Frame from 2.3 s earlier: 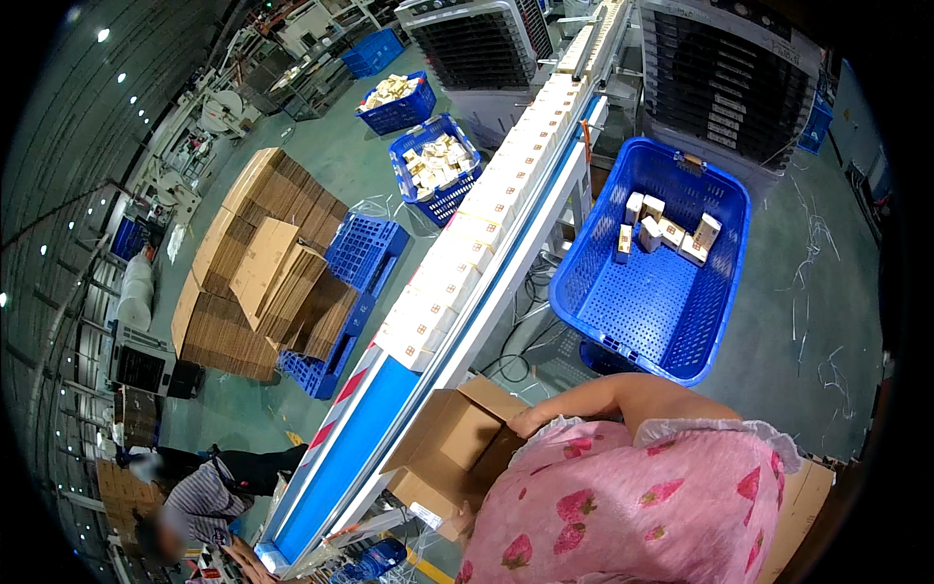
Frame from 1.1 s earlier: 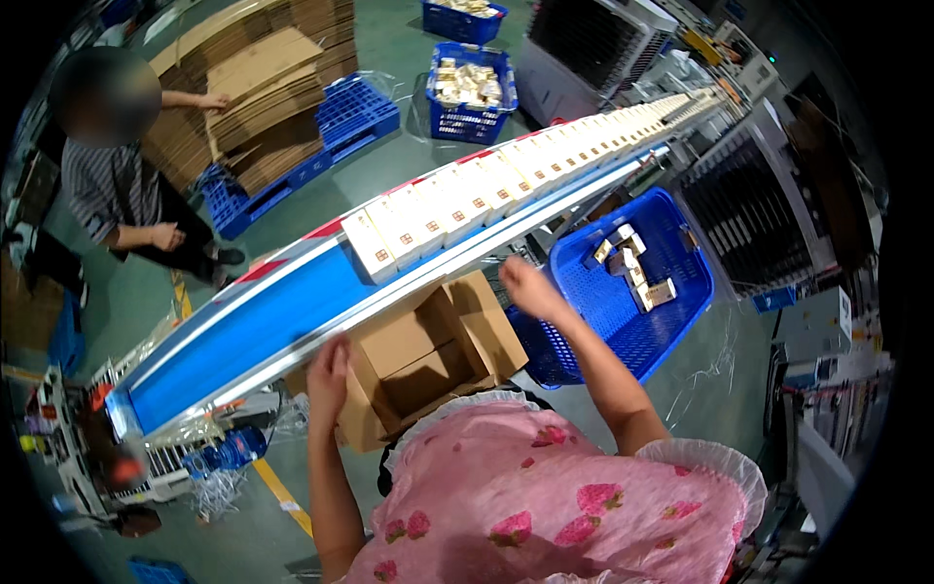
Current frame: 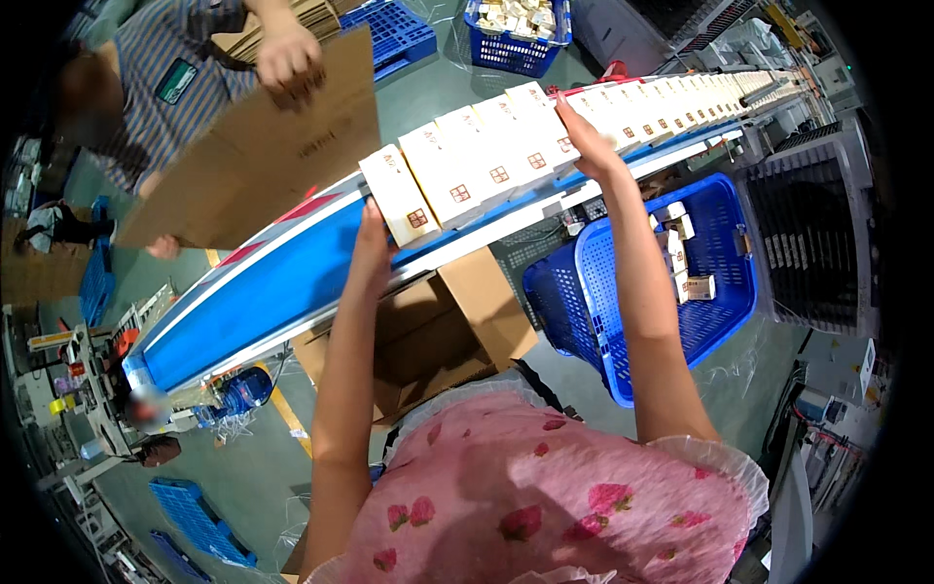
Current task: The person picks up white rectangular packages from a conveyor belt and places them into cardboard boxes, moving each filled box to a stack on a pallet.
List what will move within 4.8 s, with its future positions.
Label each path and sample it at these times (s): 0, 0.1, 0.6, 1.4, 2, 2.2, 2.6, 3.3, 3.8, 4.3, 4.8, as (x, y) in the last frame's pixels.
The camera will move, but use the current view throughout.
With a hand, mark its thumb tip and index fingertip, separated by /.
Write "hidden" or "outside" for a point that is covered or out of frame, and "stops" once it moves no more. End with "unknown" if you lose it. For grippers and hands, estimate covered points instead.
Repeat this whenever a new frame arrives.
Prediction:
bunch of white packages: (470, 164) (457, 169) (438, 166) (429, 352) (442, 361) (430, 356) (435, 346) (435, 346) (435, 346) hidden hidden
bunch of white packages: hidden hidden hidden (464, 182) (464, 182) (464, 182) (438, 184) (568, 123) (408, 186) (419, 374) (434, 365)
left hand: (382, 193)/(396, 188) (370, 191)/(391, 187) (356, 197)/(382, 194) (369, 359)/(372, 365) (418, 347)/(421, 323) (398, 354)/(408, 329) (384, 200)/(379, 191) (493, 148)/(495, 143) (319, 240)/(323, 225) (377, 381)/(375, 375) (396, 344)/(393, 338)
right hand: (559, 100)/(539, 112) (543, 103)/(532, 116) (504, 127)/(491, 131) (492, 323)/(496, 327) (447, 335)/(443, 328) (458, 327)/(461, 322) (503, 139)/(519, 138) (627, 77)/(619, 84) (500, 136)/(487, 131) (487, 329)/(481, 316) (464, 310)/(459, 307)

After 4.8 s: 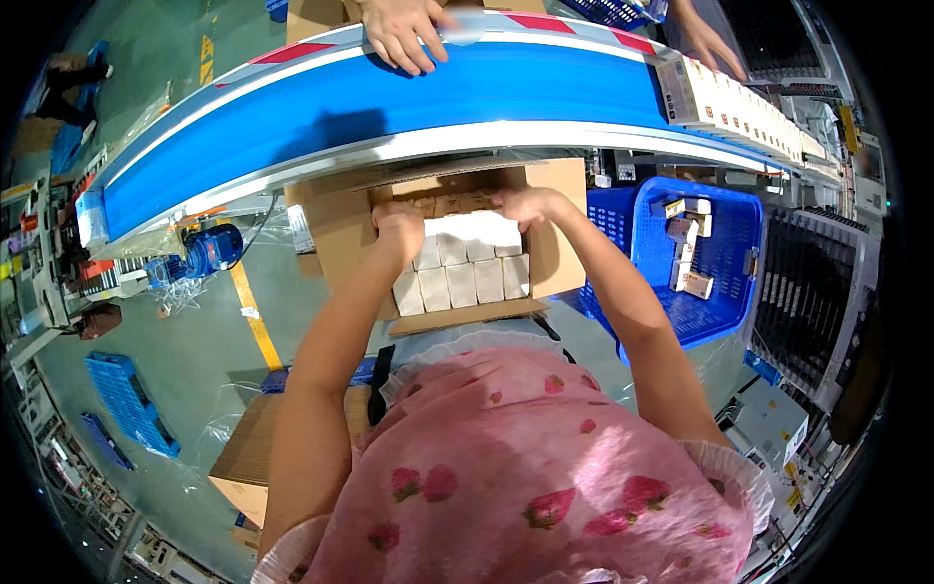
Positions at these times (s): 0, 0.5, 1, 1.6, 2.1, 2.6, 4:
bunch of white packages: hidden hidden (724, 99) (724, 99) (724, 99) (668, 78) (604, 63)
left hand: (410, 227)/(406, 220) (408, 224)/(396, 203) (441, 219)/(434, 191) (437, 223)/(420, 217) (491, 224)/(494, 227) (606, 74)/(581, 51) (445, 86)/(442, 71)
right hand: (501, 211)/(492, 207) (473, 222)/(473, 215) (457, 206)/(464, 199) (464, 210)/(475, 199) (654, 147)/(648, 152) (686, 86)/(682, 78) (711, 80)/(682, 63)

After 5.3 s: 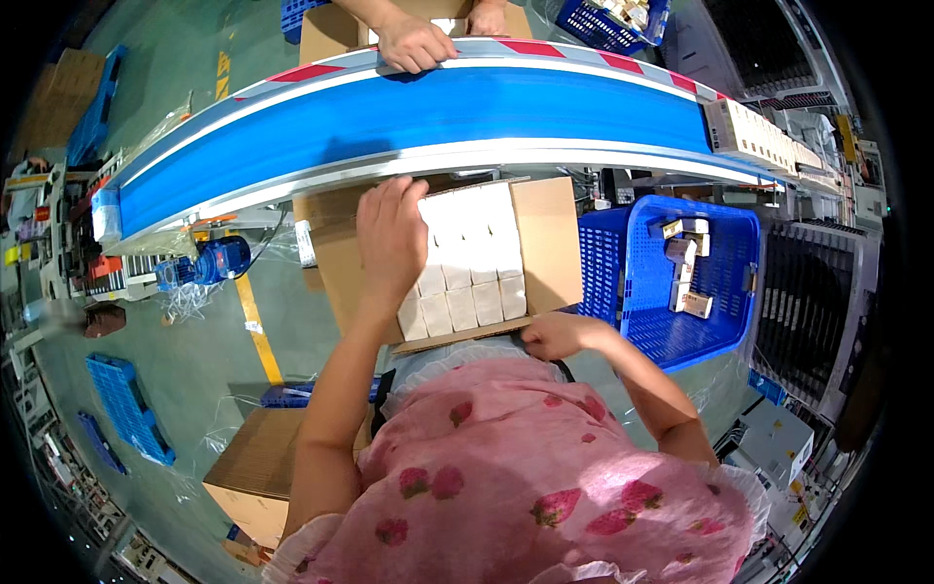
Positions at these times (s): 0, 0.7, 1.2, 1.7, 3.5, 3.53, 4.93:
brown cardboard box: (455, 263) (435, 265) (458, 266) (426, 290) (125, 221) (124, 220) hidden
left hand: (422, 215)/(426, 193) (439, 283)/(429, 251) (483, 227)/(479, 192) (380, 288)/(354, 285) (108, 212)/(100, 213) (112, 213)/(103, 213) (173, 313)/(177, 310)
right hand: (528, 333)/(534, 332) (497, 293)/(508, 288) (481, 313)/(487, 315) (480, 269)/(480, 261) (155, 202)/(157, 211) (151, 196)/(153, 205) (306, 440)/(313, 437)

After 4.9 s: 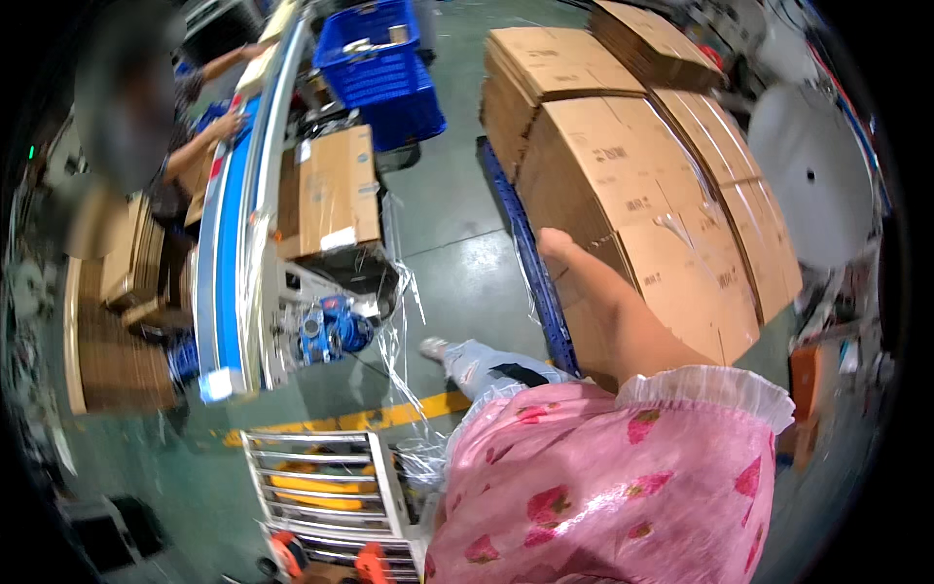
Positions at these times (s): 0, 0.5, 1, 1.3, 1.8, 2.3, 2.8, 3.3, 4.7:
brown cardboard box: (657, 219) (654, 225) (713, 211) (756, 167) outside (285, 51) (278, 65) (304, 74) (338, 159)
left hand: (447, 480)/(450, 481) (416, 395)/(413, 392) (470, 251)/(470, 254) (483, 196)/(485, 200) (395, 51)/(386, 30) (282, 106)/(272, 102) (299, 139)/(295, 134) (354, 119)/(353, 115) (357, 249)/(347, 271)
right hand: (542, 242)/(541, 242) (612, 274)/(612, 274) (684, 240)/(684, 231) (769, 148)/(766, 140) outside (311, 79)/(307, 71) (293, 100)/(290, 109) (299, 104)/(299, 104) (341, 165)/(349, 166)

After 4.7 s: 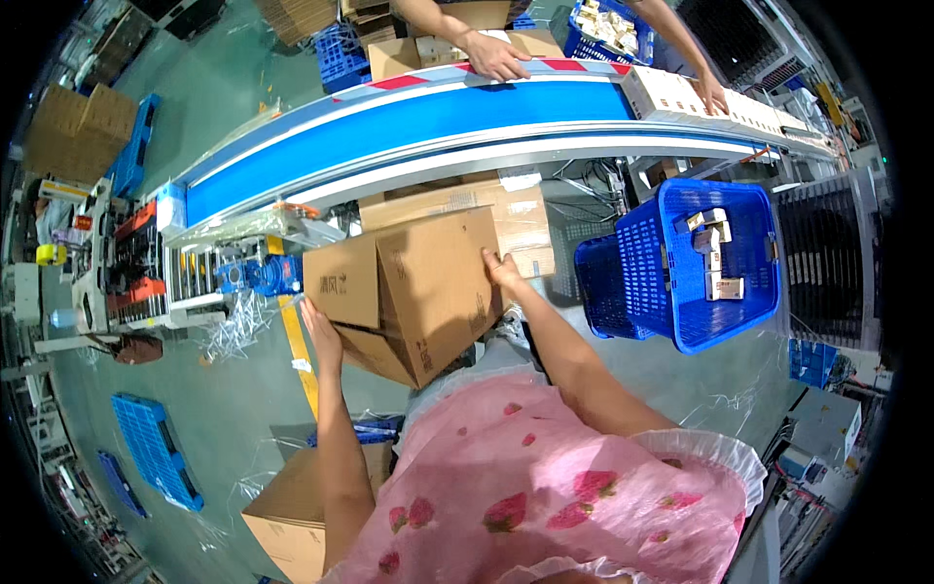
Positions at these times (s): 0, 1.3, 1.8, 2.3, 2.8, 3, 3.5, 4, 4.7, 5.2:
brown cardboard box: (409, 292) (497, 270) (515, 236) (503, 242) (500, 228) (493, 225) (504, 213) (502, 217) (492, 223) (501, 224)
left hand: (322, 311)/(307, 298) (405, 304)/(427, 298) (453, 238)/(434, 217) (449, 246)/(435, 232) (445, 279)/(405, 256) (450, 281)/(408, 270) (476, 265)/(462, 264) (470, 265)/(461, 260) (457, 272)/(449, 268) (480, 298)/(478, 298)
right hand: (484, 249)/(499, 251) (443, 324)/(442, 315) (510, 326)/(514, 318) (555, 262)/(565, 253) (562, 251)/(564, 250) (559, 254)/(561, 251) (565, 238)/(564, 238) (558, 236)/(555, 235) (550, 253)/(554, 241) (562, 251)/(566, 239)

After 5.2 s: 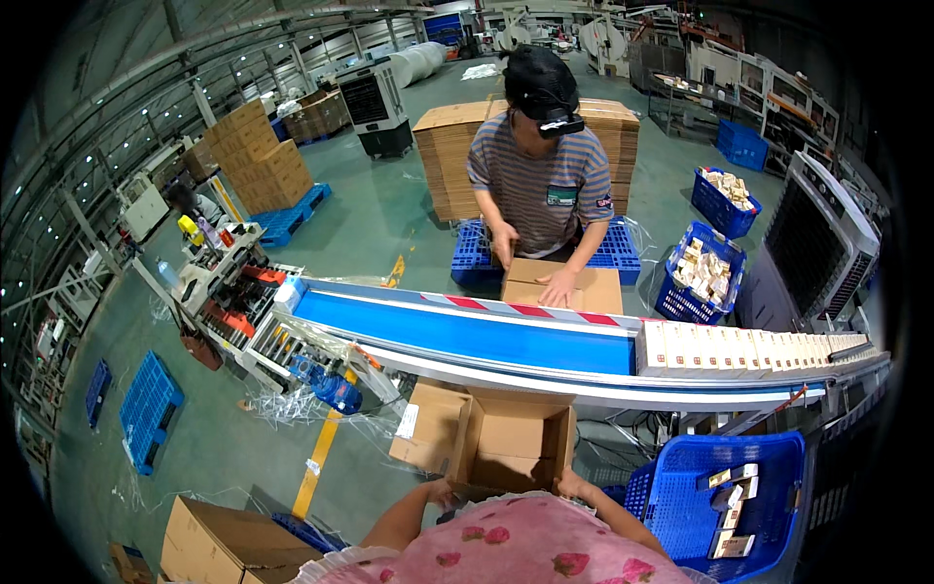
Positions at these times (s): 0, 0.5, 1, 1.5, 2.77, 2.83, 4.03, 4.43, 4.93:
bunch of white packages: (686, 350) (686, 350) (686, 350) (686, 350) (686, 350) (686, 350) (484, 309) (530, 273) (578, 299)
left hand: (464, 495)/(464, 495) (457, 474)/(456, 469) (445, 475)/(448, 472) (445, 463)/(458, 477) (452, 478)/(441, 463) (453, 478)/(442, 464) (483, 331)/(475, 321) (480, 301)/(492, 308) (513, 319)/(522, 327)
right hand: (556, 482)/(566, 473) (543, 478)/(555, 473) (541, 475)/(553, 468) (541, 476)/(548, 466) (542, 486)/(554, 476) (542, 486)/(554, 477) (555, 347)/(564, 348) (585, 303)/(610, 312) (640, 316)/(631, 325)

